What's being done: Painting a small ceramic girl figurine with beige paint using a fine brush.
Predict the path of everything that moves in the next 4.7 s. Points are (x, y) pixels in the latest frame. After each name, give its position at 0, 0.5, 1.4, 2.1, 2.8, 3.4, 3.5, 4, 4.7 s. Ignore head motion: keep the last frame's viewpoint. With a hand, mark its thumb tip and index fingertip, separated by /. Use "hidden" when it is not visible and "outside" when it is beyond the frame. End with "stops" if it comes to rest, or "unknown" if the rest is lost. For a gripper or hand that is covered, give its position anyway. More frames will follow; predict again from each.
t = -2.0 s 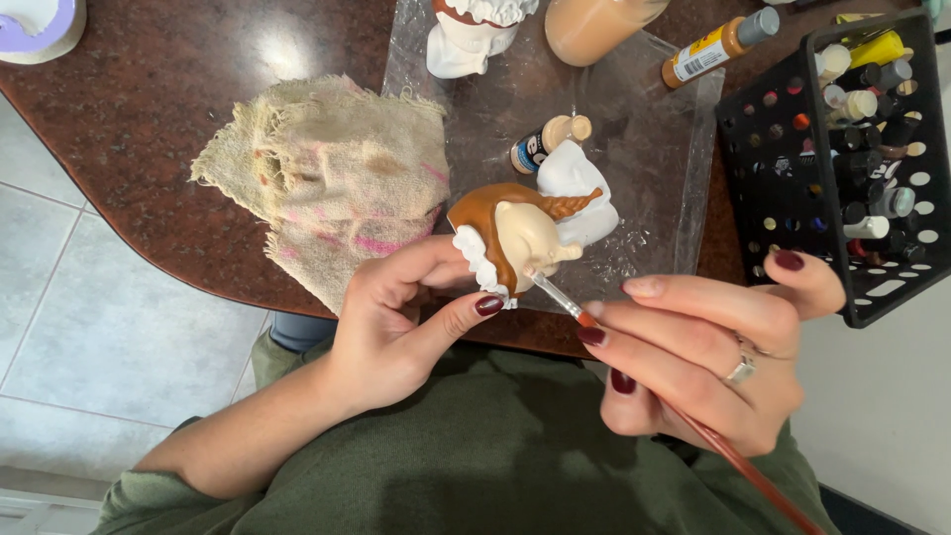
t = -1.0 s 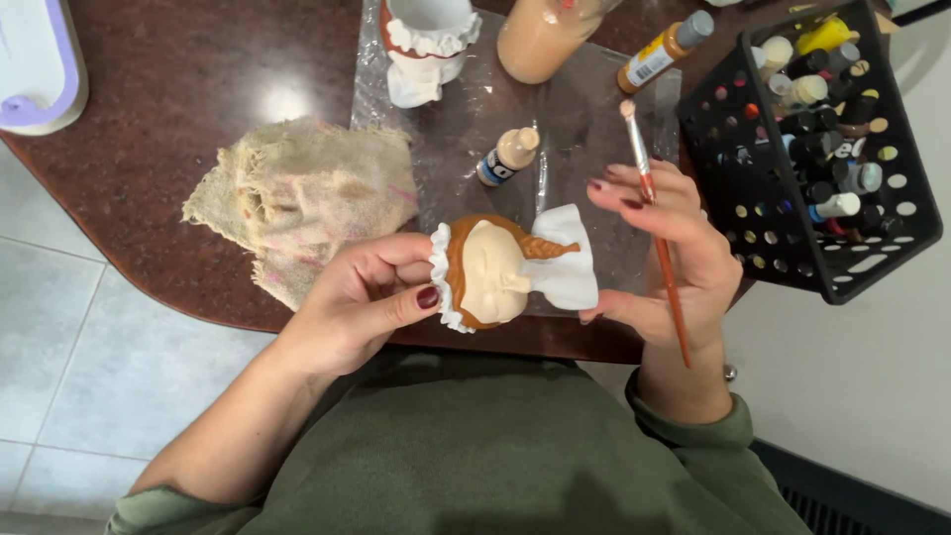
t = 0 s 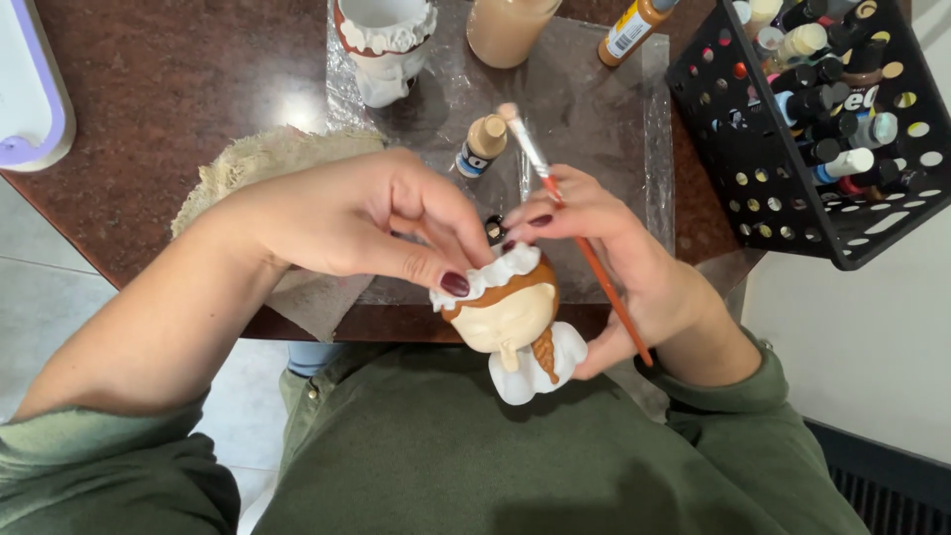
ceramic girl figurine with brown braid: (510, 318) (533, 274) (455, 248) (444, 235) (472, 265) (510, 265) (506, 258) (506, 267) (473, 232)
orange-handled paintbrush: (581, 241) (637, 219) (678, 248) (599, 228) (727, 243) (648, 209) (644, 202) (662, 168) (651, 335)
left hand: (448, 286)/(488, 266) (522, 349)/(476, 147) (455, 295)/(478, 221) (446, 292)/(474, 190) (495, 323)/(405, 253) (501, 396)/(466, 160) (461, 264)/(435, 167) (424, 280)/(464, 261) (432, 289)/(444, 236)
right hand: (558, 378)/(544, 234) (546, 351)/(614, 197) (636, 259)/(653, 227) (543, 227)/(536, 224) (667, 253)/(660, 239) (531, 302)/(640, 197) (550, 288)/(639, 178) (583, 278)/(653, 136) (611, 291)/(619, 271)

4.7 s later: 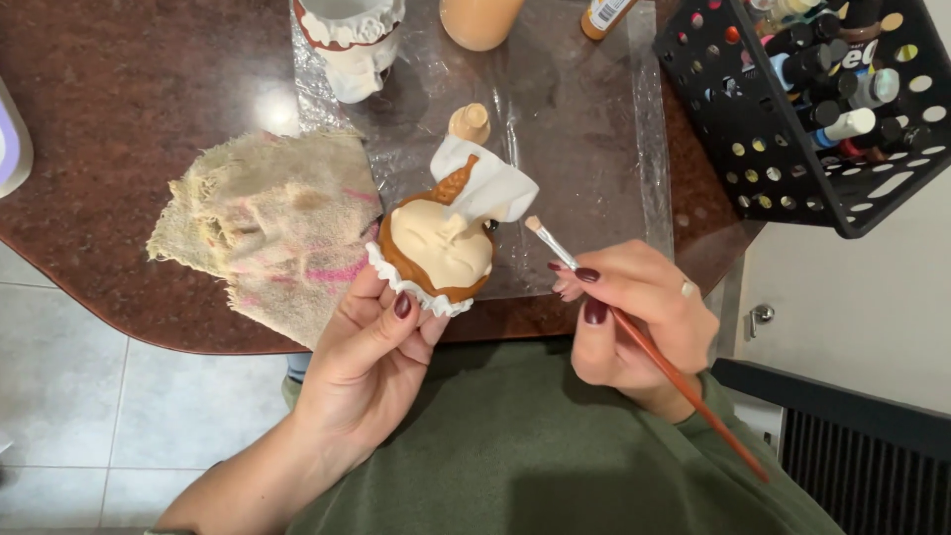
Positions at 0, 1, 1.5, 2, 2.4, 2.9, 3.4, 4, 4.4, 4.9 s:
ceramic girl figurine with brown braid: (449, 233) (448, 235) (446, 234) (445, 234) (442, 231) (382, 219) (368, 220) (377, 227) (378, 223) (389, 228)
orange-handled paintbrush: (642, 342) (621, 340) (615, 337) (610, 345) (651, 339) (652, 191) (640, 193) (637, 197) (609, 214) (579, 220)
left hand: (405, 300)/(419, 239) (417, 308)/(420, 248) (397, 293)/(417, 243) (384, 280)/(409, 249) (369, 276)/(396, 254) (316, 263)/(328, 238) (306, 259)/(331, 237) (312, 267)/(332, 244) (313, 265)/(334, 243) (323, 266)/(342, 245)
right hand: (597, 294)/(605, 272) (563, 283)/(568, 267) (563, 286)/(566, 263) (556, 291)/(561, 272) (589, 298)/(590, 280) (572, 191)/(564, 192) (560, 194)/(553, 191) (559, 196)/(561, 184) (543, 205)/(546, 201) (526, 223)/(524, 215)

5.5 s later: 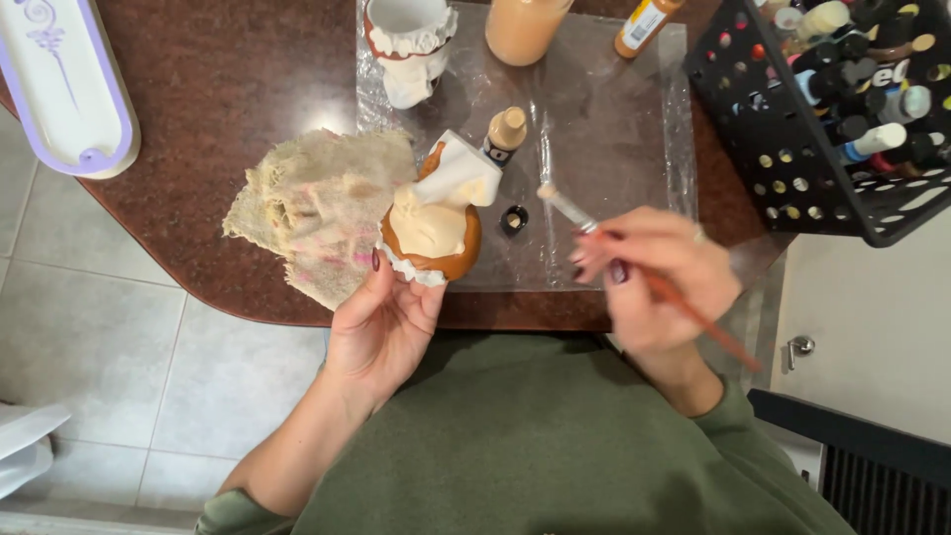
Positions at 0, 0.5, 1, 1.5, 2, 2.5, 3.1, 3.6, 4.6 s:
orange-handled paintbrush: (651, 279) (617, 297) (617, 303) (609, 308) (604, 313) (597, 312) (611, 292) (609, 293) (616, 319)
left hand: (378, 259)/(407, 226) (382, 256)/(411, 228) (389, 258)/(414, 215) (398, 267)/(413, 214) (382, 256)/(411, 225) stops
right hand: (634, 246)/(625, 236) (580, 265)/(575, 253) (579, 271)/(579, 254) (569, 273)/(570, 256) (570, 276)/(569, 263) (572, 272)/(569, 260) (605, 272)/(595, 258) (597, 277)/(586, 264) (584, 310)/(580, 296)

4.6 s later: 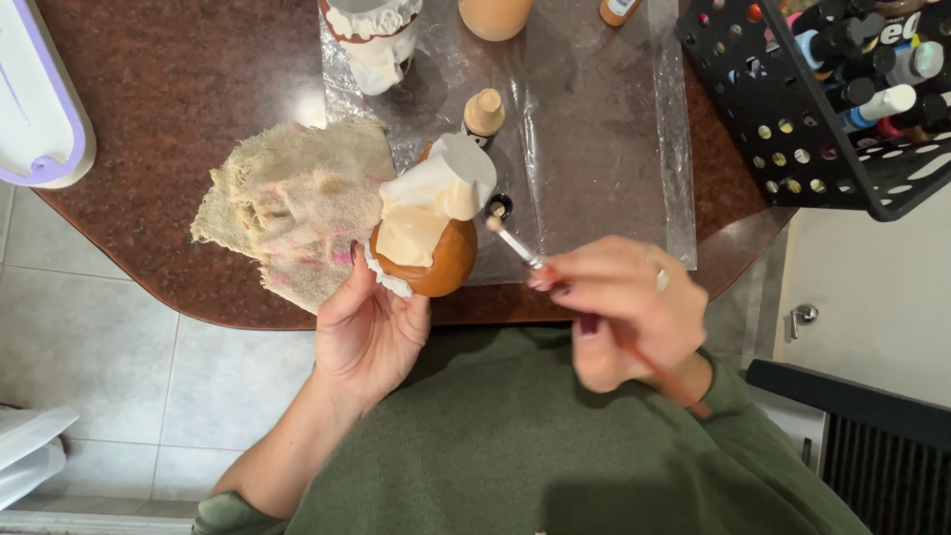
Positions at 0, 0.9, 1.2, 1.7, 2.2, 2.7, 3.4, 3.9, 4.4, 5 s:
ceramic girl figurine with brown braid: (429, 218) (435, 224) (433, 224) (434, 224) (433, 222) (434, 223) (436, 222) (423, 226) (435, 227) (445, 234)
orange-handled paintbrush: (600, 318) (589, 307) (603, 298) (588, 299) (587, 310) (583, 312) (610, 304) (633, 220) (621, 219) (715, 241)
left hand: (356, 254)/(386, 227) (361, 256)/(391, 230) (360, 257)/(390, 231) (359, 258)/(389, 232) (361, 257)/(388, 235) (363, 257)/(391, 234) (370, 268)/(402, 229) (394, 289)/(389, 233) (409, 292)/(403, 238) (421, 314)/(414, 258)
right hand: (566, 309)/(561, 295) (575, 291)/(575, 287) (582, 284)/(583, 277) (578, 288)/(575, 274) (575, 300)/(573, 289) (574, 297)/(571, 289) (589, 304)/(585, 289) (589, 206)/(574, 203) (564, 208)/(554, 203) (666, 239)/(660, 221)

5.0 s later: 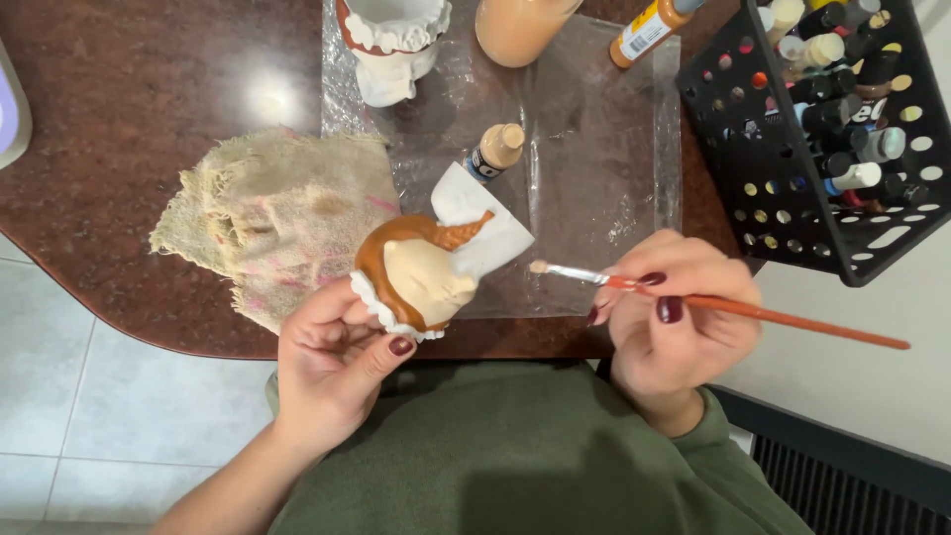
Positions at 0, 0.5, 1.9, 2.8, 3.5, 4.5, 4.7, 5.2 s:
ceramic girl figurine with brown braid: (434, 259) (439, 272) (437, 279) (418, 254) (421, 265) (403, 274) stops
orange-handled paintbrush: (716, 303) (735, 288) (744, 291) (608, 239) (758, 260) (722, 284) (723, 292) (720, 278)
left hand: (403, 342)/(398, 281) (414, 360)/(406, 305) (417, 367)/(409, 308) (398, 343)/(377, 281) (410, 353)/(396, 304) (409, 350)/(375, 318) stops
right hand: (669, 295)/(664, 277) (695, 283)/(700, 263) (667, 270)/(690, 265) (553, 241)/(552, 232) (705, 251)/(711, 244) (642, 273)/(627, 243) (636, 283)/(623, 252) (643, 269)/(627, 240)

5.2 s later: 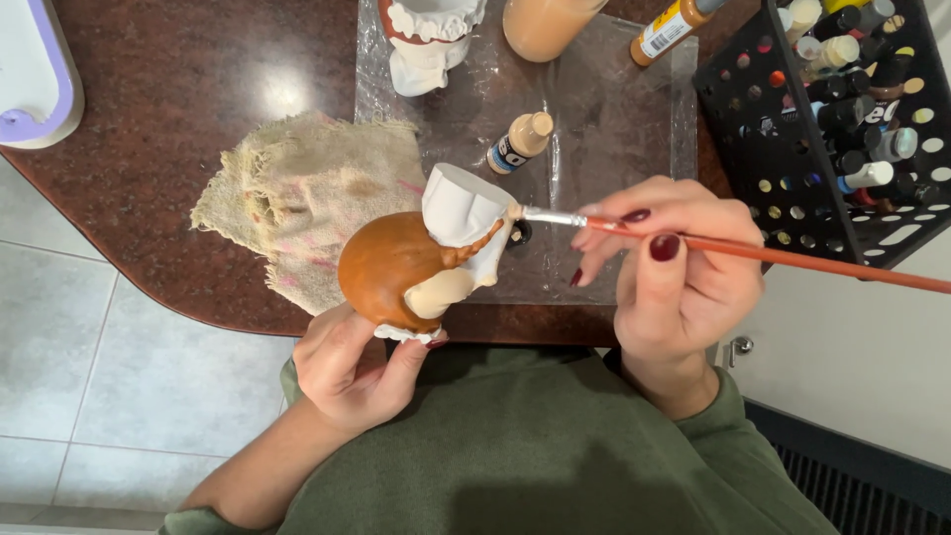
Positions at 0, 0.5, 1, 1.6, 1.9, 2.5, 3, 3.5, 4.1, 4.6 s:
ceramic girl figurine with brown braid: (422, 254) (423, 255) (423, 254) (424, 252) (425, 251) (423, 251) (427, 246) (425, 246) (422, 227) (450, 245)
orange-handled paintbrush: (736, 250) (735, 259) (729, 279) (718, 301) (715, 297) (707, 319) (702, 333) (703, 353) (732, 245) (610, 243)
left hand: (427, 332)/(397, 295) (425, 332)/(397, 294) (430, 331)/(399, 295) (428, 329)/(398, 290) (428, 328)/(400, 285) (425, 328)/(395, 285) (429, 323)/(397, 279) (428, 325)/(395, 278) (405, 312)/(383, 257) (418, 319)/(411, 263)
right hand: (665, 241)/(647, 218) (664, 246)/(646, 225) (655, 268)/(641, 245) (631, 285)/(623, 270) (647, 287)/(639, 267) (594, 296)/(600, 271) (588, 306)/(594, 278) (568, 308)/(577, 288) (679, 237)/(681, 232) (549, 236)/(551, 233)

